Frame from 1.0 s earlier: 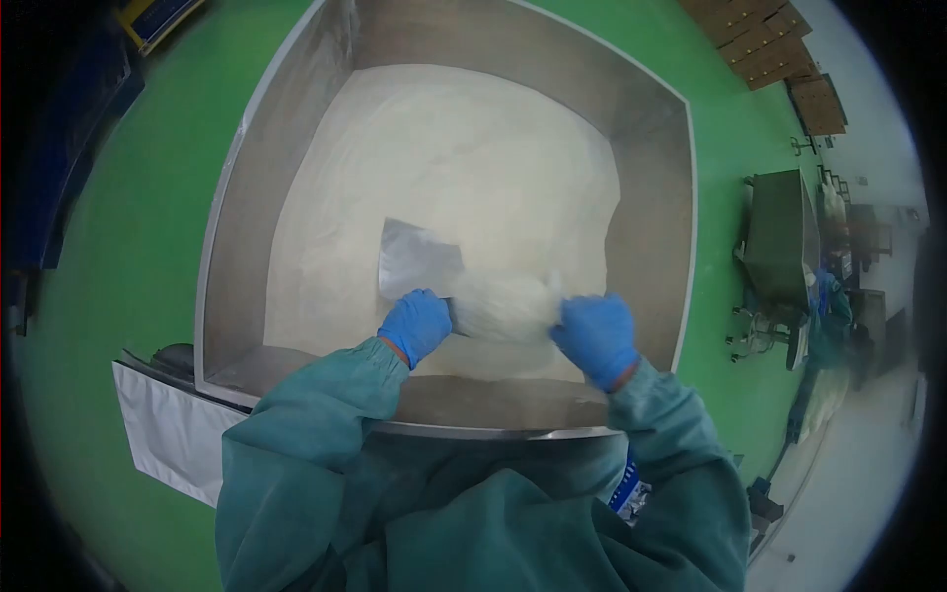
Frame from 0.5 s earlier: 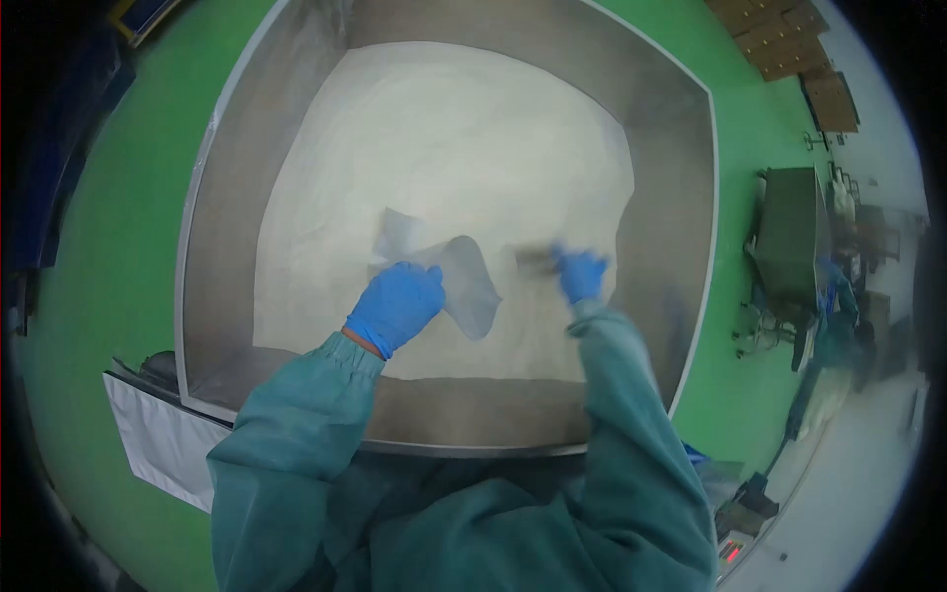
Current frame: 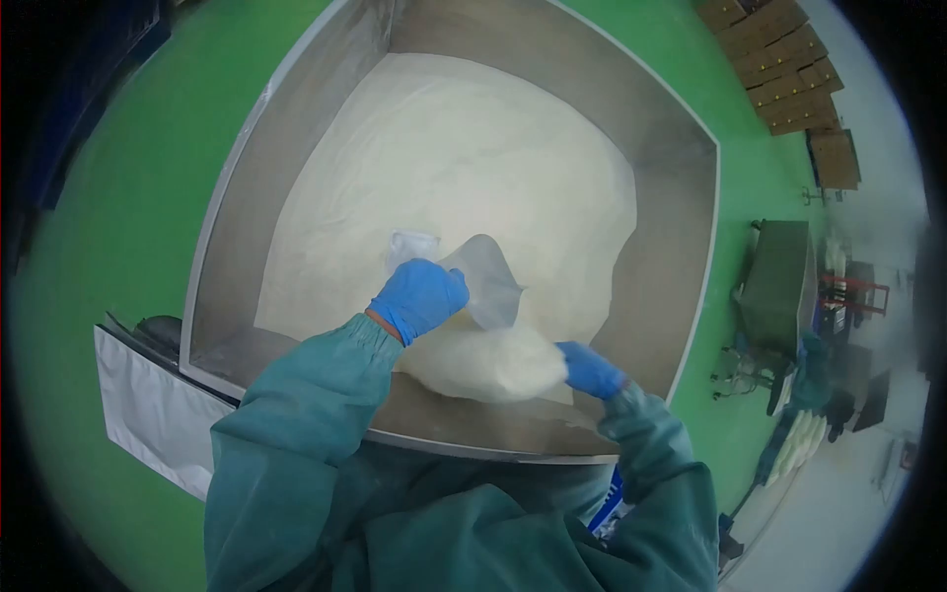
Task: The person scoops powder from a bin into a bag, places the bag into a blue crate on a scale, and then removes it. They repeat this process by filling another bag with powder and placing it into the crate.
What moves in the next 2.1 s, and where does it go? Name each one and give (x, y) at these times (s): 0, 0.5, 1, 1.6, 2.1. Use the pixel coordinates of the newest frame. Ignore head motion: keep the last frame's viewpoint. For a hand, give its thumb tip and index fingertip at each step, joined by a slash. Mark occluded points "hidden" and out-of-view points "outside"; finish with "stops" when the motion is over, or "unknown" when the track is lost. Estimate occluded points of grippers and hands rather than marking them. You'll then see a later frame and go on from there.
metal scoop: (496, 364) (545, 268) (534, 280) (519, 296) (523, 334)
left hand: (440, 286)/(439, 287) (438, 296)/(437, 294) (439, 289)/(438, 287) (449, 304)/(450, 300) (437, 295)/(437, 294)
right hand: (546, 367)/(539, 356) (608, 291)/(583, 252) (474, 343)/(475, 329) (585, 317)/(594, 316) (516, 279)/(530, 280)

